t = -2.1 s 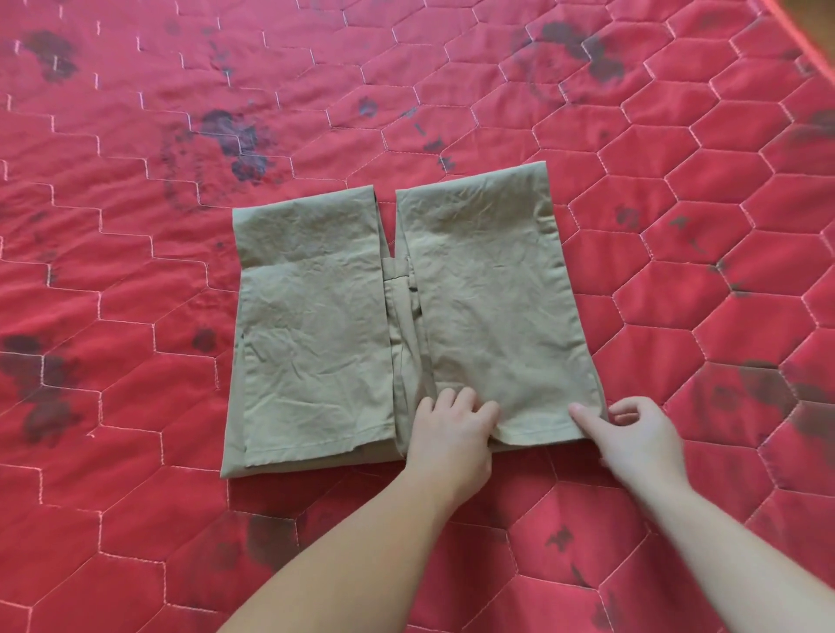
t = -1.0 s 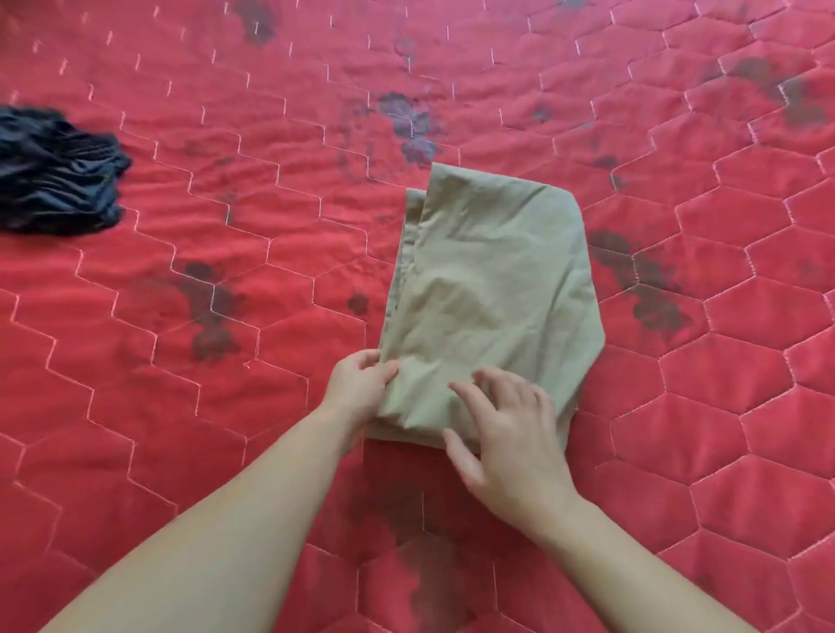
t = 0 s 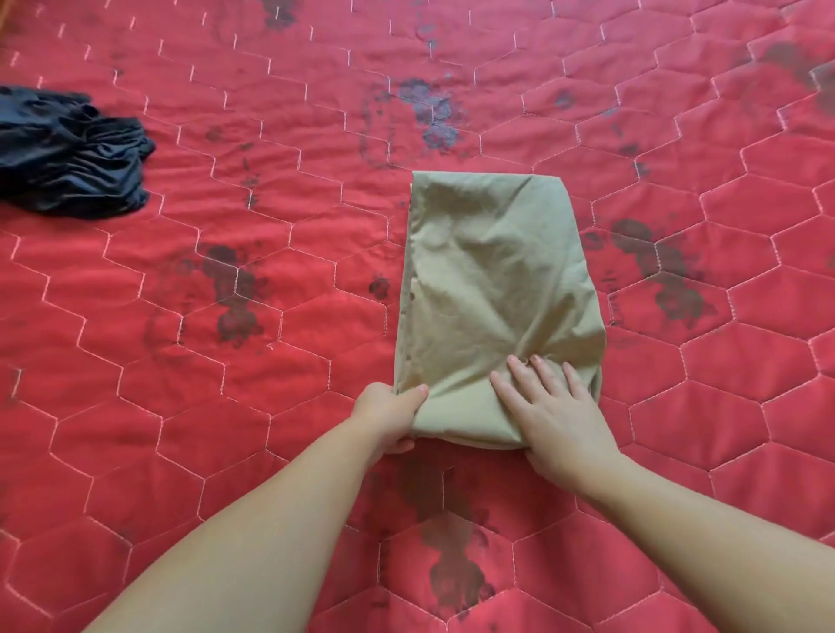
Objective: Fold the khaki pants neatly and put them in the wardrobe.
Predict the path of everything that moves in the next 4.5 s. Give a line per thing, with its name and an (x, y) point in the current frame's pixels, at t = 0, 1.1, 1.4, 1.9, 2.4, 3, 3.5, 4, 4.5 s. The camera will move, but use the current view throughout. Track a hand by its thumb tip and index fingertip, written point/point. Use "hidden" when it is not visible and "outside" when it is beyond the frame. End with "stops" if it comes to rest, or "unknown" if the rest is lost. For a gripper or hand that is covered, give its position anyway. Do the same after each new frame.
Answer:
khaki pants: (498, 307) (558, 422) (562, 440) (538, 400) (513, 363) (510, 395) (509, 383) (507, 376) (519, 360)
left hand: (428, 387)/(419, 407) (492, 372)/(488, 425) (526, 398)/(520, 427) (407, 366)/(473, 407) (429, 361)/(435, 362) (423, 366)/(431, 398) (424, 322)/(404, 353) (404, 310)/(414, 337) (531, 372)/(511, 320)
right hand: (546, 465)/(508, 388) (668, 451)/(630, 468) (647, 477)/(631, 481) (537, 339)/(539, 338) (580, 292)/(559, 308) (580, 353)/(577, 375) (569, 323)/(594, 299) (584, 302)/(601, 329) (580, 279)/(593, 310)

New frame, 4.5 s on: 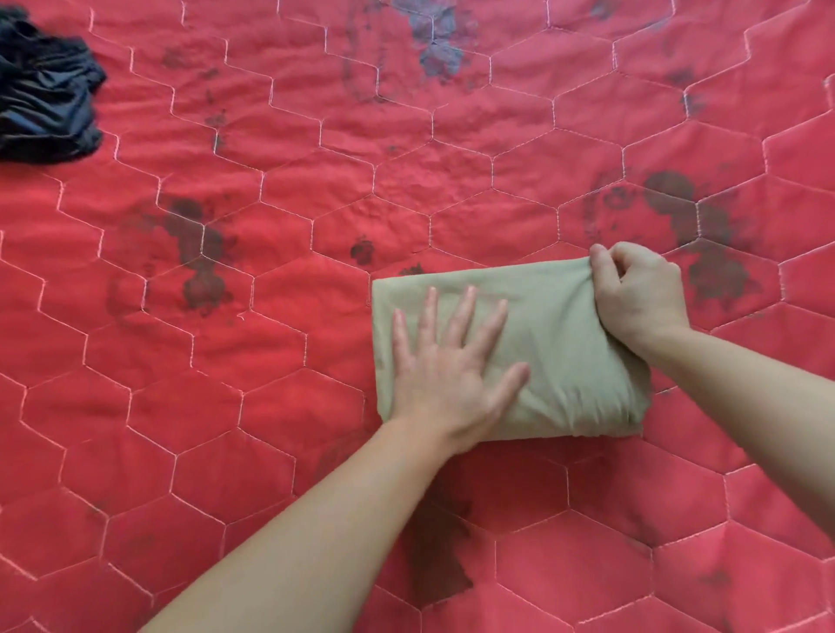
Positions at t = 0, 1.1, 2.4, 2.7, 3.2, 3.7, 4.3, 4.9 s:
khaki pants: (517, 345) (501, 356) (430, 253) hidden hidden hidden hidden hidden
left hand: (528, 365)/(511, 299) (447, 332)/(387, 296) (156, 107)/(268, 248) unknown
right hand: (599, 248)/(611, 287) (553, 324)/(609, 289) (636, 22)/(586, 191) unknown

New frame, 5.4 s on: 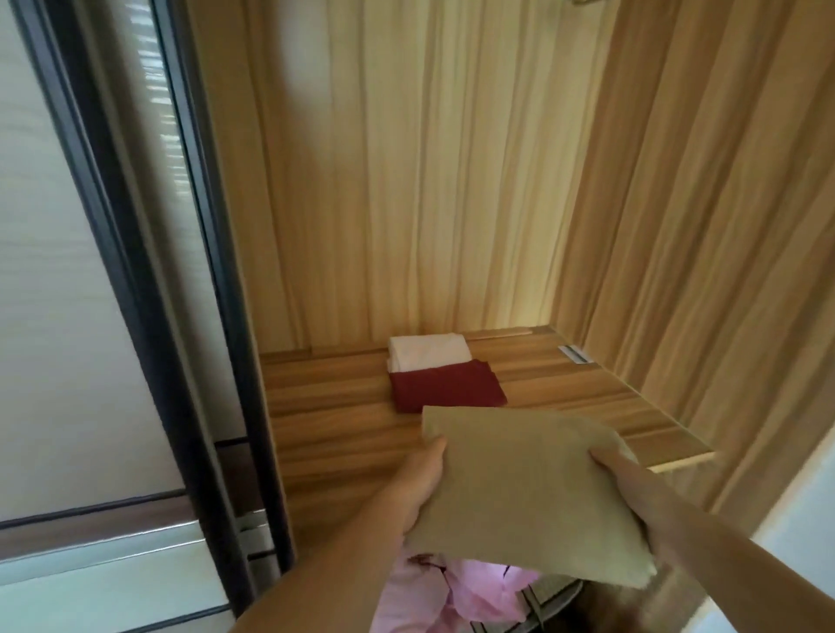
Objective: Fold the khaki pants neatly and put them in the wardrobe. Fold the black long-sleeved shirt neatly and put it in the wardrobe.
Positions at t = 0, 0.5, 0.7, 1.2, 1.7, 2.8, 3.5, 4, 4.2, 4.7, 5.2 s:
khaki pants: (524, 491) (470, 349) (451, 331) (444, 358) (465, 326) (432, 494) hidden hidden hidden hidden hidden
left hand: (441, 432)/(449, 447) (408, 342)/(417, 357) (396, 323)/(405, 336) (393, 351)/(387, 361) (459, 348)/(462, 334) unknown
right hand: (583, 439)/(582, 454) (504, 330)/(503, 341) (488, 311)/(492, 320) (478, 347)/(483, 361) (515, 344)/(514, 338) unknown

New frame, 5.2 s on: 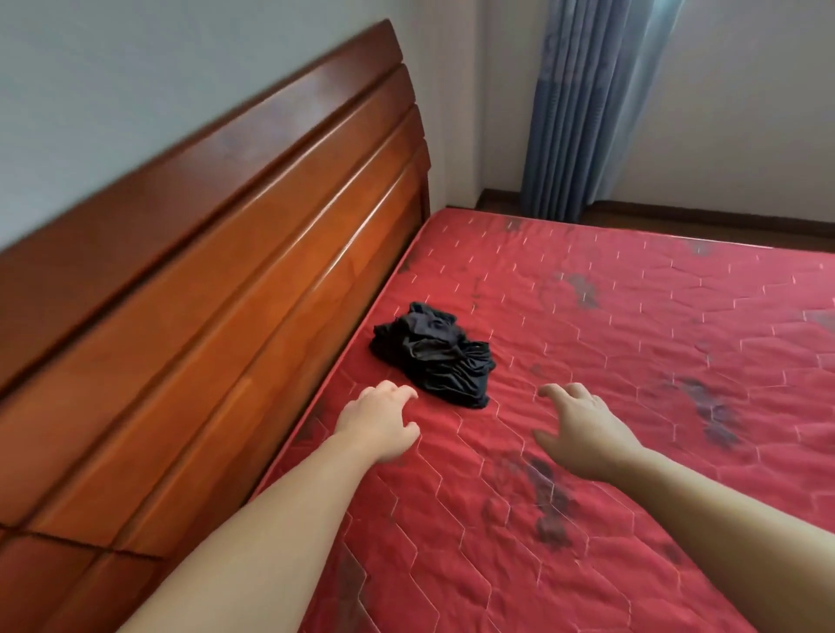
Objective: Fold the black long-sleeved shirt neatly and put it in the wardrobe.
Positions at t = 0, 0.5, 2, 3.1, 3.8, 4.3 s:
black long-sleeved shirt: (434, 355) (434, 355) (610, 562) hidden hidden outside
left hand: (416, 418)/(418, 389) (432, 403)/(443, 365) (617, 549)/(618, 523) unknown
right hand: (538, 428)/(538, 389) (466, 422)/(475, 399) (666, 516)/(660, 529) unknown

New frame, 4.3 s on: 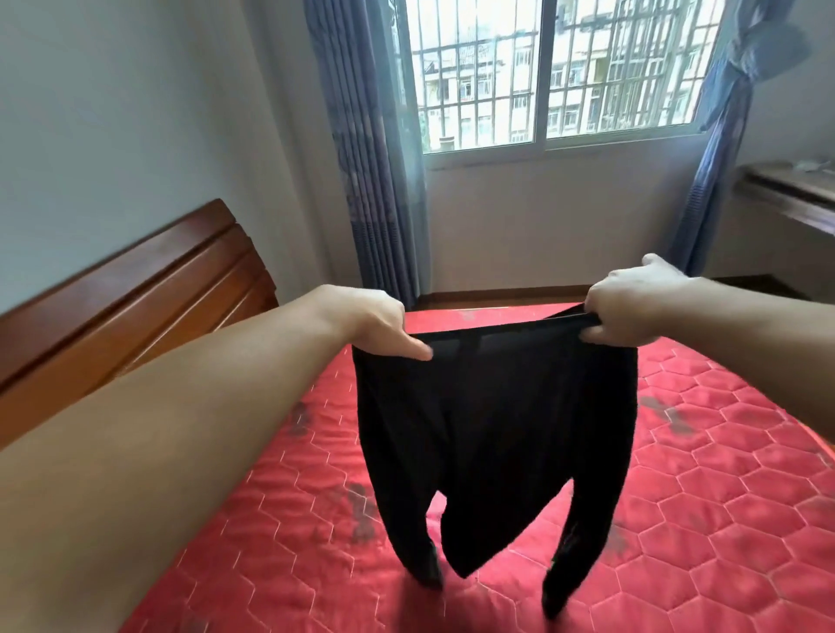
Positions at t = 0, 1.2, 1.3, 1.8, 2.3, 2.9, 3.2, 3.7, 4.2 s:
black long-sleeved shirt: (502, 437) (488, 440) (494, 442) (497, 419) (510, 450) (513, 443) (507, 478) (467, 433) (459, 296)
left hand: (432, 346)/(385, 346) (383, 288)/(384, 297) (380, 296)/(389, 307) (413, 268)/(409, 285) (386, 302)/(417, 304) (411, 318)/(408, 335) (373, 397)/(383, 407) (388, 332)/(407, 320) (375, 255)/(381, 254)
right hand: (576, 329)/(601, 327) (623, 353)/(608, 353) (625, 351)/(611, 362) (622, 261)/(618, 266) (655, 328)/(626, 334) (662, 305)/(640, 319) (652, 379)/(651, 400) (524, 329)/(514, 330) (528, 254)/(520, 255)

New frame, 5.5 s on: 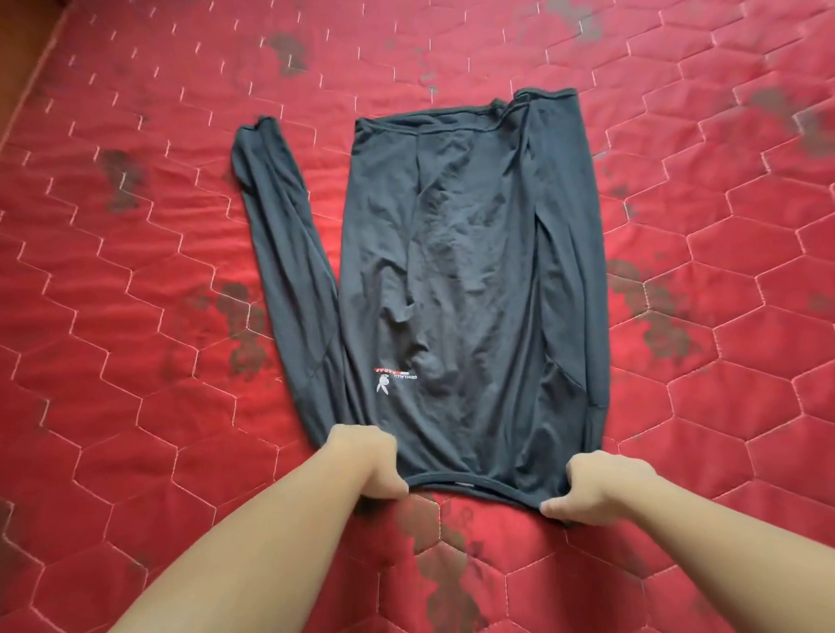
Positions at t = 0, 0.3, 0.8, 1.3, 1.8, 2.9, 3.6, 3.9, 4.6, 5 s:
black long-sleeved shirt: (463, 300) (457, 297) (460, 290) (482, 280) (491, 272) (469, 299) (497, 295) (480, 303) (482, 300) (480, 287)
left hand: (399, 478)/(385, 461) (461, 414)/(459, 411) (536, 338)/(543, 309) (613, 286)/(598, 261) (619, 271)/(600, 263) (430, 196)/(470, 205) (499, 203)/(502, 197) (499, 199)/(479, 163) (480, 259)/(478, 238) (475, 267)/(475, 237)
right hand: (546, 503)/(578, 499) (545, 408)/(561, 414) (565, 306)/(586, 310) (626, 307)/(640, 311) (671, 225)/(648, 230) (557, 293)/(542, 267) (628, 368)/(647, 354) (517, 234)/(536, 241) (486, 175)/(493, 186) (464, 157)/(451, 148)

